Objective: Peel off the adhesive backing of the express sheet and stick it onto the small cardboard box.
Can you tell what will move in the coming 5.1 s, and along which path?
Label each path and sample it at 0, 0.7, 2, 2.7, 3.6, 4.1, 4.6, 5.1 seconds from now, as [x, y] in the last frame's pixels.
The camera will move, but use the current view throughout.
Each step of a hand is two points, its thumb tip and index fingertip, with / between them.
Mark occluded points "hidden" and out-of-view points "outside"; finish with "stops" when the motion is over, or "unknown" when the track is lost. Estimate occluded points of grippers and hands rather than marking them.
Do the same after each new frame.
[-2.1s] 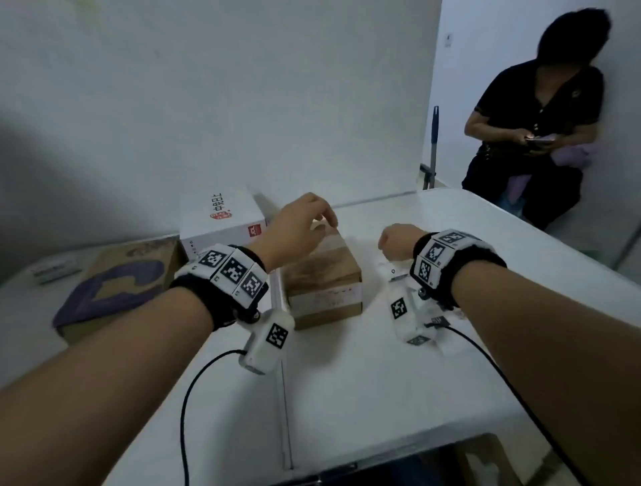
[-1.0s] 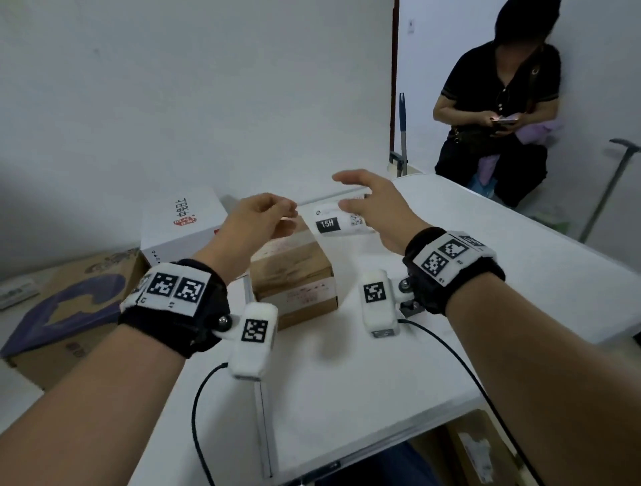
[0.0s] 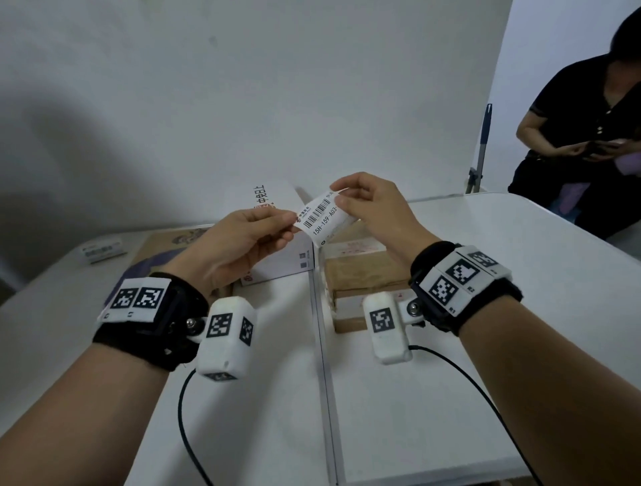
printed express sheet: [324, 217] [315, 231] [316, 235] [328, 215] [343, 210] [341, 231] [353, 223] [353, 208]
blank white backing paper: hidden hidden hidden [313, 217] [295, 225] [275, 260] [284, 295] [305, 298]
left hand: [292, 218]/[300, 219] [305, 214]/[312, 218] [306, 217]/[309, 223] [303, 220]/[308, 223] [280, 229]/[277, 227] [239, 268]/[248, 249] [269, 275]/[271, 276] [358, 215]/[339, 210]
right hand: [339, 199]/[332, 190] [314, 210]/[308, 210] [310, 216]/[308, 220] [341, 209]/[333, 215] [370, 206]/[368, 207] [374, 216]/[367, 215] [380, 208]/[372, 206] [372, 205]/[365, 205]

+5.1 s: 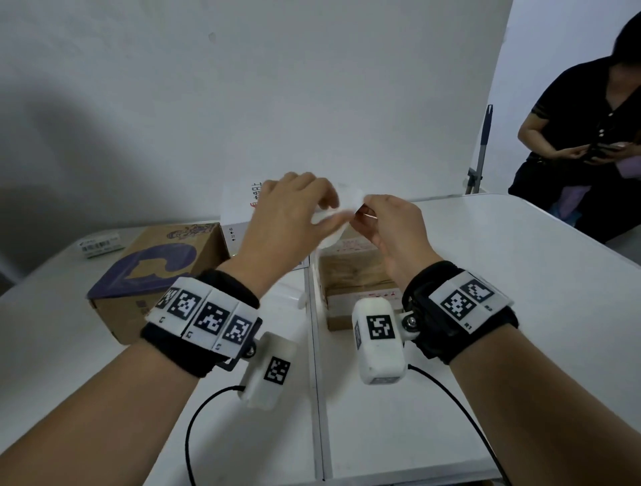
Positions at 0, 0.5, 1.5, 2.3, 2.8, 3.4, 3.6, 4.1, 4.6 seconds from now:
printed express sheet: [346, 205] [375, 199] [378, 195] [373, 195] [368, 220] [366, 240] stops
left hand: [350, 212]/[331, 207] [345, 215]/[339, 212] [333, 204]/[333, 206] [338, 231]/[333, 209] [333, 240]/[329, 227] [338, 258]/[345, 252] stops
right hand: [365, 203]/[358, 202] [370, 193]/[361, 193] [376, 178]/[367, 189] [378, 182]/[375, 169] [378, 194]/[379, 179] [371, 231]/[361, 225] [369, 239]/[358, 229] stops

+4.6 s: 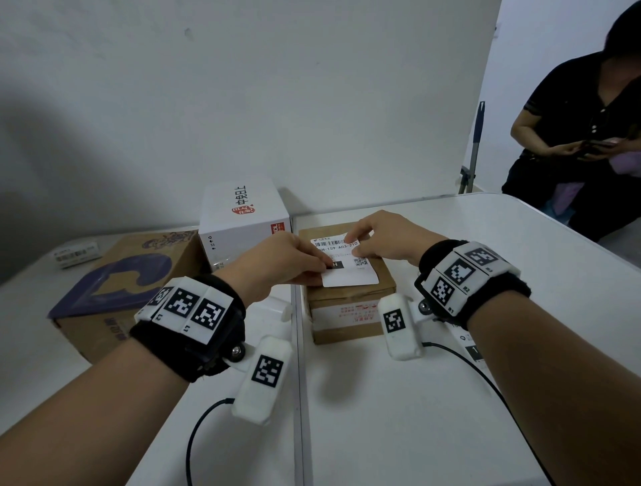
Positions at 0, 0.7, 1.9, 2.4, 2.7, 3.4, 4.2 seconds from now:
printed express sheet: [345, 261] [338, 263] [319, 336] stops
left hand: [324, 269]/[331, 266] [298, 256]/[310, 249] [307, 273]/[306, 250] [305, 276]/[304, 255] [307, 275]/[303, 256] [308, 292]/[322, 271] [304, 293]/[320, 271]
right hand: [353, 250]/[346, 239] [350, 235]/[354, 229] [305, 277]/[296, 258] [316, 268]/[314, 245] [324, 257]/[326, 239] [317, 282]/[310, 257] [293, 280]/[298, 257]

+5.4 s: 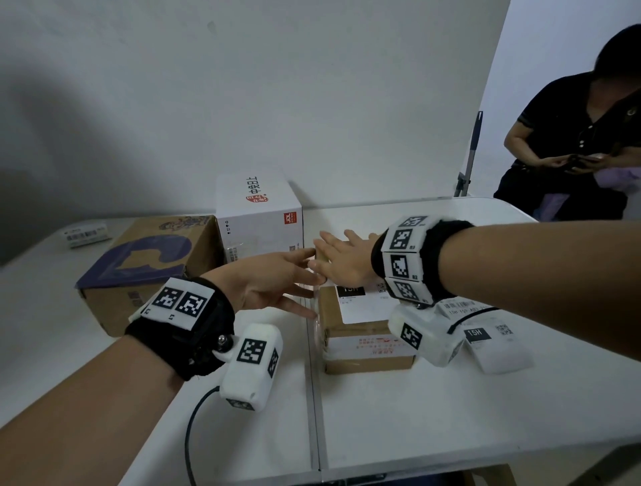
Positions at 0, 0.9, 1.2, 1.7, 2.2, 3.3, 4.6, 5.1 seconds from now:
small brown cardboard box: [365, 321] [365, 321] [365, 321] [365, 321] [365, 321] [365, 321] [365, 321] [362, 201]
left hand: [321, 286]/[329, 256] [315, 284]/[333, 251] [342, 317]/[329, 246] [337, 312]/[320, 244] [337, 314]/[318, 242] [332, 311]/[312, 245] [356, 274]/[336, 228] [337, 229]/[329, 216]
right hand: [312, 259]/[320, 236] [326, 258]/[321, 238] [325, 256]/[320, 234] [323, 283]/[322, 252] [311, 274]/[322, 241] [312, 272]/[320, 248] [333, 229]/[329, 220] [346, 214]/[348, 211]

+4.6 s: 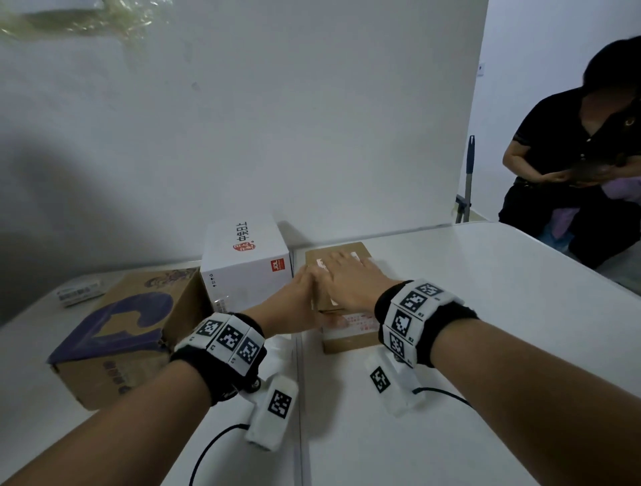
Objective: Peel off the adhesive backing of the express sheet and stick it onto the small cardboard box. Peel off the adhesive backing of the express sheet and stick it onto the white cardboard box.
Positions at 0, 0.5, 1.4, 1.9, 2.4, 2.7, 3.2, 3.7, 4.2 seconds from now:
small brown cardboard box: [346, 301] [338, 255] [344, 253] stops
white cardboard box: [247, 263] [247, 263] [252, 268] [268, 294] [269, 341] [261, 344] stops
printed express sheet: [525, 455] [525, 455] [525, 455] [525, 455] [525, 455] [525, 455] [525, 455] [504, 436] [453, 416]
left hand: [347, 324]/[326, 272] [329, 272]/[320, 258] [254, 276]/[250, 241] [269, 299]/[272, 257] [271, 343]/[280, 289] [292, 313]/[291, 281] [400, 288]/[408, 283] [389, 296]/[397, 296] [372, 289]/[383, 285]
right hand: [320, 276]/[317, 265] [335, 257]/[338, 252] [302, 239]/[311, 254] [293, 245]/[304, 250] [295, 263]/[311, 263] [338, 268]/[340, 280] [480, 363]/[486, 358] [460, 383]/[466, 358] [428, 338]/[435, 334]

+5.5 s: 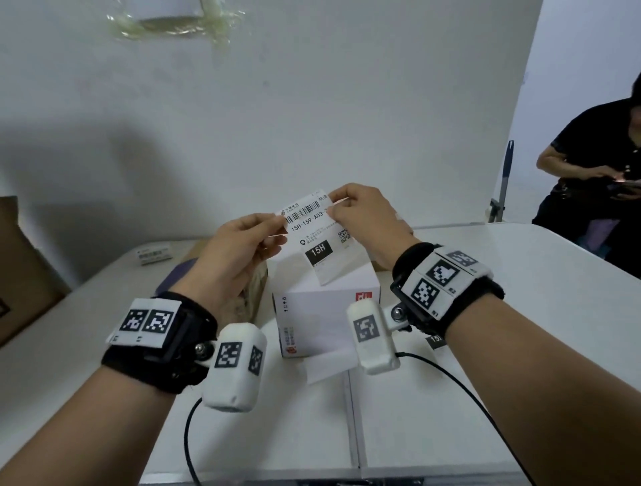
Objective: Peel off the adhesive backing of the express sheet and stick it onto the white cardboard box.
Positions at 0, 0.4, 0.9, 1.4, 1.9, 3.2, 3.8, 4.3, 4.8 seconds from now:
left hand: [282, 221]/[285, 223] [277, 211]/[277, 210] [301, 209]/[306, 208] [304, 211]/[308, 210] [305, 210]/[306, 214] [308, 214]/[311, 217] [304, 216]/[312, 220] [310, 216]/[315, 220] [312, 218]/[315, 220]
right hand: [331, 207]/[324, 200] [315, 202]/[316, 197] [308, 206]/[306, 205] [309, 203]/[310, 202] [310, 202]/[308, 206] [315, 208]/[312, 216] [314, 212]/[311, 218] [316, 211]/[315, 218] [321, 214]/[317, 219]

